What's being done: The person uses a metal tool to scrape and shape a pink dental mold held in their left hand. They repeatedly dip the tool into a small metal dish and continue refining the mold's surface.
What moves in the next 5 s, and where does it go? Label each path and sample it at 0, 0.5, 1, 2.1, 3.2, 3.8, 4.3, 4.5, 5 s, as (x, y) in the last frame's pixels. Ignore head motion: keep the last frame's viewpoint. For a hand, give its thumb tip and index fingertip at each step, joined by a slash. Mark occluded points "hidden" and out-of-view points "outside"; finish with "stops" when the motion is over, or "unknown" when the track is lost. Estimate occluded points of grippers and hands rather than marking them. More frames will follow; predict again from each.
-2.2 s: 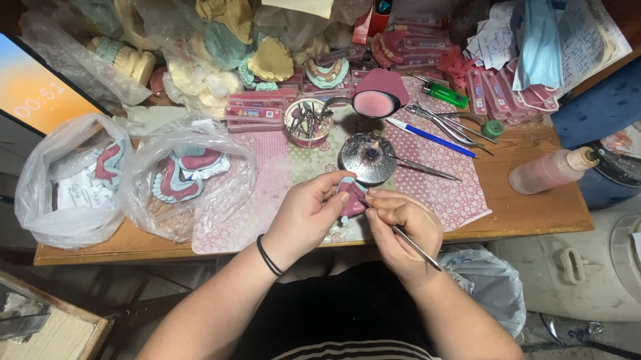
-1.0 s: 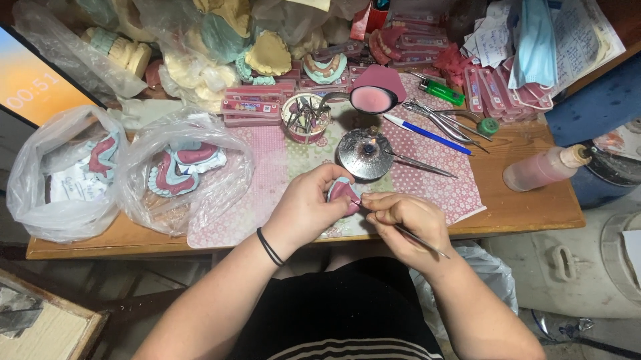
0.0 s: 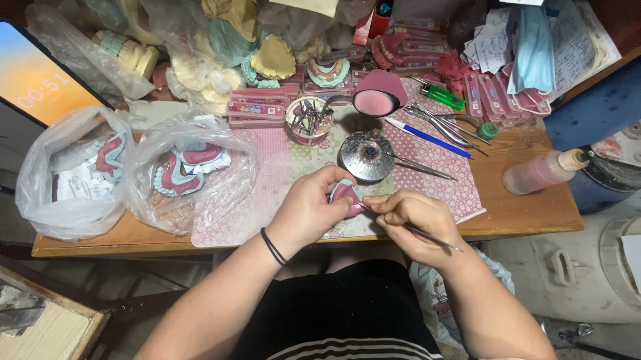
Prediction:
flat-handled metal scalpel: (413, 229) (414, 230) (407, 234) (411, 241) (384, 228) (438, 239) (576, 293) (599, 293) (514, 228)
pink plastic torch bottle: (542, 172) (542, 172) (542, 172) (542, 172) (542, 172) (542, 172) (542, 172) (542, 172) (512, 183)
left hand: (350, 205)/(354, 183) (352, 199)/(347, 172) (353, 202)/(352, 181) (352, 204)/(354, 185) (350, 197)/(350, 174) (350, 201)/(353, 182) (347, 194)/(352, 180) (347, 193)/(357, 188) (343, 193)/(353, 175)
right hand: (377, 219)/(389, 226) (377, 216)/(395, 221) (373, 215)/(386, 222) (380, 225)/(393, 230) (364, 191)/(376, 214) (402, 197)/(431, 215) (560, 275)/(573, 277) (586, 236)/(610, 265) (486, 195)/(533, 202)

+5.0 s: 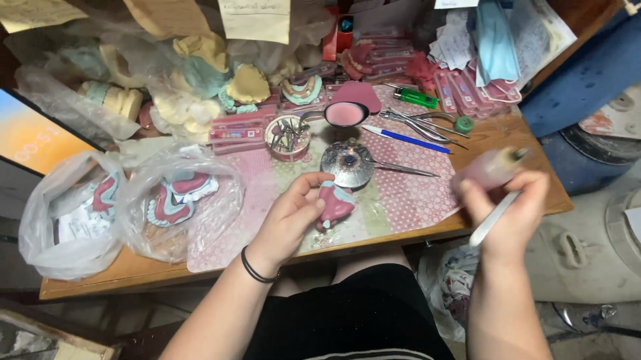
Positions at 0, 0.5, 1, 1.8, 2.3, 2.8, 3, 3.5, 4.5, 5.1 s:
flat-handled metal scalpel: (496, 215) (393, 248) (402, 252) (383, 231) (371, 217) (358, 232) (355, 232) (356, 235) (378, 235) (386, 233)
pink plastic torch bottle: (489, 172) (367, 217) (374, 219) (509, 157) stops
left hand: (324, 201)/(333, 182) (323, 200)/(322, 175) (324, 203)/(320, 179) (326, 208)/(335, 189) (330, 206)/(336, 189) (331, 206)/(337, 188) (330, 206)/(336, 188) (329, 206)/(334, 188) (332, 209)/(336, 192) (333, 210)/(338, 193)
right hand: (466, 186)/(511, 188) (357, 238)/(397, 230) (365, 239)/(404, 236) (550, 174)/(574, 198) (353, 208)/(359, 199) (331, 208)/(341, 217) (329, 207)/(337, 216) (331, 207)/(341, 219) (347, 216)/(357, 226) (353, 218)/(361, 227)

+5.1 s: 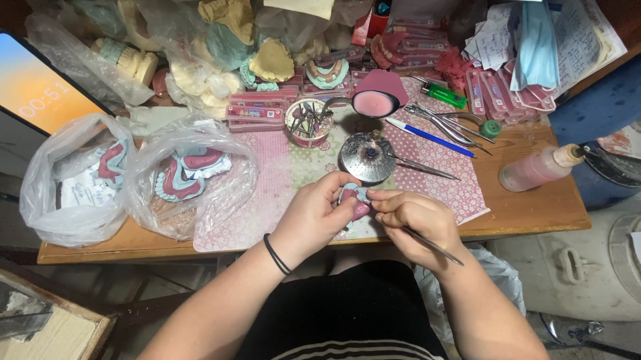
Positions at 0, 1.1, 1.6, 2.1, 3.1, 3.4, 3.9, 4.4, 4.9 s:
pink and blue dental mold: (354, 202) (355, 200) (270, 201) (313, 212) (329, 201) (329, 201) (325, 199) stops
flat-handled metal scalpel: (419, 236) (481, 269) (318, 293) (531, 297) (453, 173) stops
thin metal wax spatula: (458, 131) (458, 131) (458, 131) hidden hidden (451, 127) (438, 176) (441, 176) (433, 174)
left hand: (352, 204)/(359, 187) (347, 208)/(361, 187) (275, 205)/(271, 181) (319, 216)/(321, 198) (320, 194)/(313, 184) (313, 190)/(310, 183) (329, 210)/(320, 198) (333, 221)/(329, 204) (333, 223)/(323, 205)
right hand: (374, 214)/(382, 224) (428, 222)/(409, 206) (276, 271)/(311, 226) (428, 246)/(425, 240) (464, 122)/(458, 122) (459, 130)/(451, 121) (410, 161)/(405, 147) (431, 162)/(412, 158) (429, 164)/(412, 162)

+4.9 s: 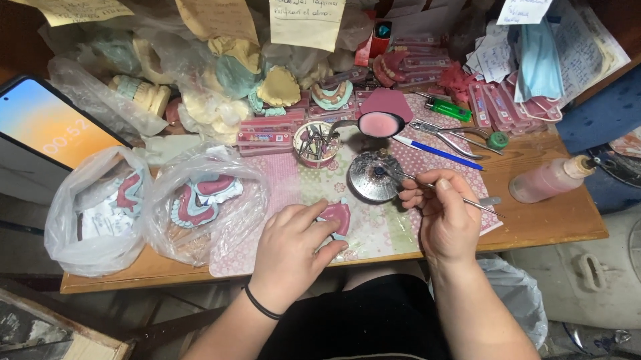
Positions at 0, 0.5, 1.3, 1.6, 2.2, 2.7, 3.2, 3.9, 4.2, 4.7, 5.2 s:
thin metal wax spatula: (444, 191) (443, 191) (444, 192) (444, 192) (406, 237) (401, 237) (400, 244) (404, 256) (444, 196) (443, 200) (442, 202)
left hand: (346, 244)/(336, 227) (345, 244)/(337, 229) (345, 243)/(336, 230) (346, 243)/(337, 230) (346, 243)/(337, 229) (341, 237)/(338, 223) (340, 239)/(339, 223) (340, 239)/(338, 225) (327, 240)/(336, 225) stops
right hand: (439, 182)/(422, 180) (439, 181)/(422, 181) (440, 181)/(424, 180) (440, 183)/(424, 182) (389, 230)/(380, 226) (381, 227)/(371, 228) (382, 235)/(373, 238) (381, 245)/(373, 250) (430, 183)/(413, 178) (427, 189)/(411, 183) (425, 192)/(409, 185)

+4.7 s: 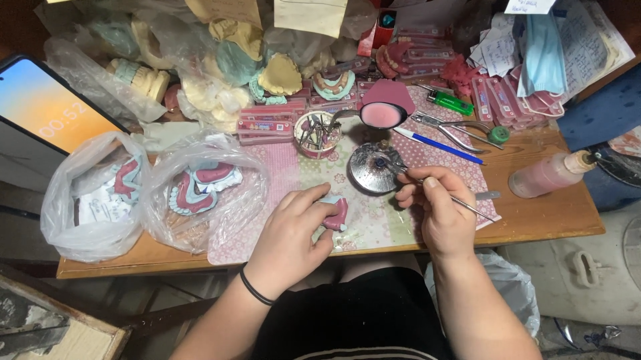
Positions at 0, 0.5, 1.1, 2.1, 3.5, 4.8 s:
pink and blue dental mold: (335, 213) (336, 213) (336, 211) (336, 211) (334, 216) (67, 208)
thin metal wax spatula: (444, 192) (443, 194) (400, 251) (398, 234) (470, 139) hidden
left hand: (327, 231)/(336, 213) (326, 230)/(337, 216) (328, 228)/(337, 218) (328, 228)/(336, 220) (330, 232)/(335, 219) (67, 210)/(61, 200)
right hand: (428, 181)/(412, 175) (425, 183)/(410, 176) (375, 240)/(366, 241) (376, 223)/(368, 225) (480, 146)/(466, 130) (411, 195)/(411, 195)

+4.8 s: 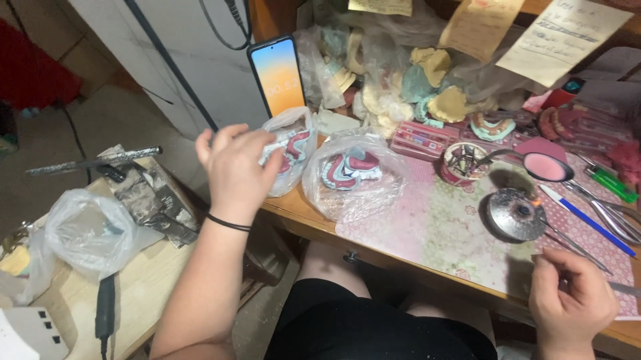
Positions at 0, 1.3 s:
pink and blue dental mold: (275, 147) (367, 193)
left hand: (278, 148)/(275, 140) (421, 289)/(438, 201)
right hand: (547, 254)/(548, 253) outside/(556, 248)

